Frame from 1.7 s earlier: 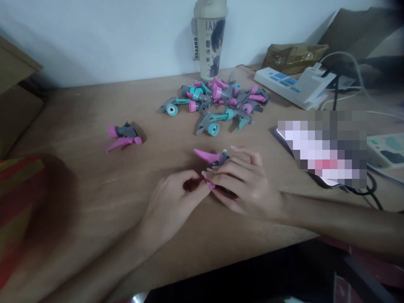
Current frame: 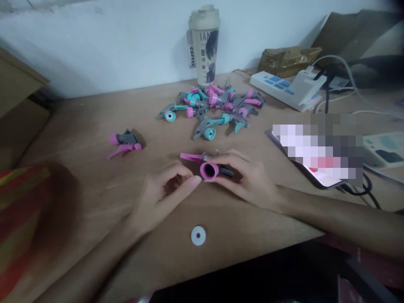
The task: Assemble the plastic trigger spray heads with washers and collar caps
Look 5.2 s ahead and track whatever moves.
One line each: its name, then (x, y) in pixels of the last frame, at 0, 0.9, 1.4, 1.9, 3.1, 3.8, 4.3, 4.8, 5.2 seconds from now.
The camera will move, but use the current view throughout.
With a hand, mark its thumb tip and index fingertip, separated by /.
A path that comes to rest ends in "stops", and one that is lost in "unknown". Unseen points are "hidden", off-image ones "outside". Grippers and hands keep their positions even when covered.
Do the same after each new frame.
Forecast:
pink and grey trigger spray head: (211, 168) (226, 162) (239, 156) (232, 156) (225, 159) (234, 155) (235, 158) (231, 161) (229, 156)
white washer: (198, 236) (212, 168) (225, 156) (220, 156) (220, 167) (225, 163) (227, 165) (225, 164) (223, 164)
left hand: (198, 185)/(193, 188) (206, 169)/(206, 171) (222, 153)/(221, 156) (213, 159)/(210, 155) (214, 172)/(210, 173) (212, 171)/(220, 175) (221, 176)/(222, 177) (218, 173)/(222, 174) (216, 169)/(221, 167)
right hand: (214, 179)/(207, 166) (217, 174)/(214, 157) (219, 169)/(217, 151) (218, 169)/(216, 152) (221, 172)/(223, 167) (224, 171)/(227, 165) (223, 175)/(227, 167) (223, 177)/(227, 170) (222, 171)/(227, 165)

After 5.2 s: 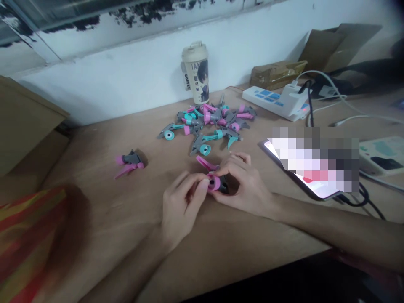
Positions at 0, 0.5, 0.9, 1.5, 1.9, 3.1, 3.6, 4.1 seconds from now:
pink and grey trigger spray head: (215, 177) (212, 167) (210, 172) (205, 172) (209, 176) (128, 176) stops
white washer: (212, 183) (212, 171) (210, 177) (200, 172) (205, 178) hidden hidden hidden
teal and grey trigger spray head: (203, 143) (203, 143) (203, 143) (203, 143) (203, 143) (203, 143) (204, 144) (211, 177)
white washer: (205, 150) (205, 150) (205, 150) (205, 150) (205, 150) (205, 150) (205, 149) (207, 182)
left hand: (207, 187)/(213, 184) (204, 185)/(201, 169) (213, 187)/(208, 172) (203, 179)/(197, 170) (209, 184)/(209, 179) (132, 176)/(132, 174) (206, 155)/(204, 140) (210, 187)/(211, 183)
right hand: (215, 188)/(217, 183) (214, 178)/(216, 170) (212, 182)/(212, 175) (209, 184)/(207, 168) (212, 180)/(212, 175) (209, 180)/(213, 176) (215, 174)/(215, 170) (207, 191)/(207, 173)

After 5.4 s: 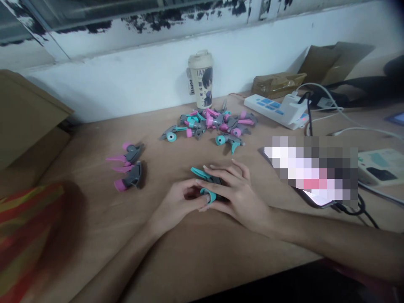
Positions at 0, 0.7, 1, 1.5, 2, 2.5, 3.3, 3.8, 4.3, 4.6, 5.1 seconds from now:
teal and grey trigger spray head: (211, 187) (209, 187) (212, 188) (212, 190) (216, 188) (217, 174) (215, 181) (216, 184) (217, 186) (218, 183) (213, 171)
white washer: hidden hidden hidden hidden hidden (194, 172) (209, 183) (209, 187) (209, 191) (210, 186) (203, 176)
left hand: (213, 196)/(215, 190) (205, 199)/(209, 196) (208, 198)/(212, 194) (207, 196)/(204, 183) (203, 196)/(205, 200) (188, 173)/(190, 180) (205, 189)/(205, 187) (206, 191)/(208, 187) (206, 195)/(205, 195) (209, 192)/(213, 194) (187, 180)/(191, 190)
right hand: (205, 206)/(198, 184) (206, 203)/(199, 187) (207, 199)/(203, 189) (206, 198)/(204, 188) (210, 193)/(211, 188) (210, 189)/(214, 174) (207, 197)/(207, 179) (207, 201)/(206, 181) (207, 202)/(206, 183) (210, 196)/(209, 179) (202, 185)/(203, 169)

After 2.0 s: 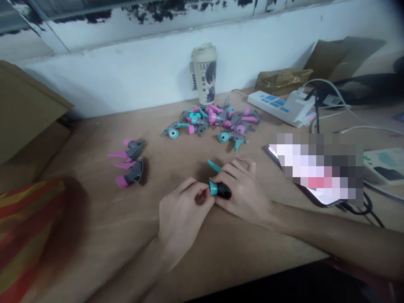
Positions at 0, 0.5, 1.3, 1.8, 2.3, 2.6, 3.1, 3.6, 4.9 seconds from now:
teal and grey trigger spray head: (219, 186) (221, 172) (219, 179) (220, 181) (220, 183) (221, 180) (217, 169) (141, 159) (155, 170)
white washer: hidden (198, 169) (213, 181) (213, 184) (213, 189) (215, 184) (210, 171) hidden hidden
pink and grey trigger spray head: (199, 128) (199, 128) (199, 128) (199, 128) (199, 128) (199, 128) (199, 128) (199, 128) (219, 151)
left hand: (206, 194)/(208, 198) (192, 170)/(194, 177) (208, 186)/(209, 184) (210, 188)/(212, 184) (209, 192)/(209, 193) (213, 189)/(217, 192) (191, 177)/(195, 187) (220, 204)/(216, 207) (200, 180)/(201, 185)
right hand: (213, 190)/(214, 186) (214, 187)/(218, 171) (211, 195)/(211, 177) (211, 199)/(210, 178) (211, 199)/(210, 181) (214, 193)/(213, 176) (206, 182)/(207, 166) (127, 171)/(133, 154) (209, 163)/(210, 147)

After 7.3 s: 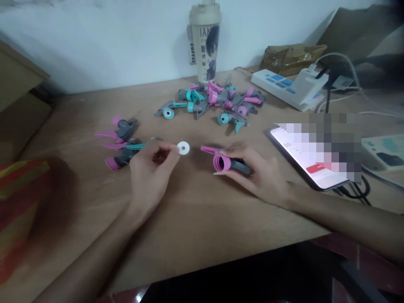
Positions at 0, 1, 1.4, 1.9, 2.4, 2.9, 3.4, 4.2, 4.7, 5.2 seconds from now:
pink and grey trigger spray head: (227, 163) (223, 172) (224, 173) (222, 155) (140, 131) (138, 148) stops
white washer: (183, 148) (218, 173) (218, 175) (217, 154) (130, 130) hidden hidden hidden hidden hidden
pink and grey trigger spray head: (220, 97) (220, 97) (220, 97) (220, 97) (220, 97) (220, 96) (219, 94) (223, 174) (223, 181) (223, 181)
white washer: hidden hidden hidden hidden hidden hidden hidden (217, 176) (217, 184) (216, 184)
left hand: (182, 153)/(183, 159) (211, 178)/(215, 174) (211, 179)/(214, 179) (212, 184)/(213, 188) (210, 183)/(207, 193) (213, 183)/(207, 195) (212, 180)/(207, 192) (212, 179)/(214, 173) (218, 185)/(213, 177) (216, 187)/(212, 180)
right hand: (222, 174)/(221, 162) (217, 186)/(217, 168) (218, 185)/(218, 172) (215, 165)/(216, 149) (121, 146)/(135, 126) (199, 109)/(203, 100) (207, 101)/(214, 95) (216, 180)/(210, 173) (216, 187)/(209, 177) (216, 187)/(209, 177)

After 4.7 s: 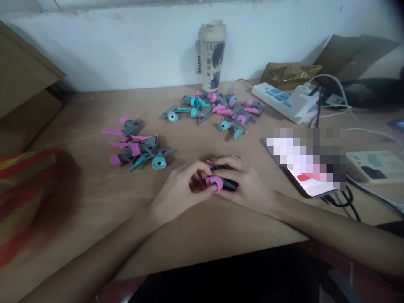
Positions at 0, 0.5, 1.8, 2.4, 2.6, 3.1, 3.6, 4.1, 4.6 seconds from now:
pink and grey trigger spray head: (220, 183) (219, 182) (222, 181) (219, 182) (220, 182) (222, 172) (221, 176) (219, 174) (216, 165)
white washer: (214, 185) (213, 185) (218, 185) (215, 186) (215, 185) (222, 175) (221, 180) (218, 178) (217, 168)
left hand: (214, 186)/(211, 178) (213, 188)/(210, 181) (224, 188)/(220, 184) (215, 190)/(217, 187) (214, 190)/(217, 189) (213, 182)/(219, 174) (212, 187)/(222, 177) (208, 186)/(219, 178) (207, 180)/(211, 168)
right hand: (213, 188)/(207, 178) (213, 188)/(207, 178) (216, 189)/(218, 181) (214, 190)/(216, 184) (215, 191)/(215, 183) (216, 184)/(221, 174) (216, 186)/(219, 178) (214, 185)/(216, 176) (215, 179)/(212, 161)

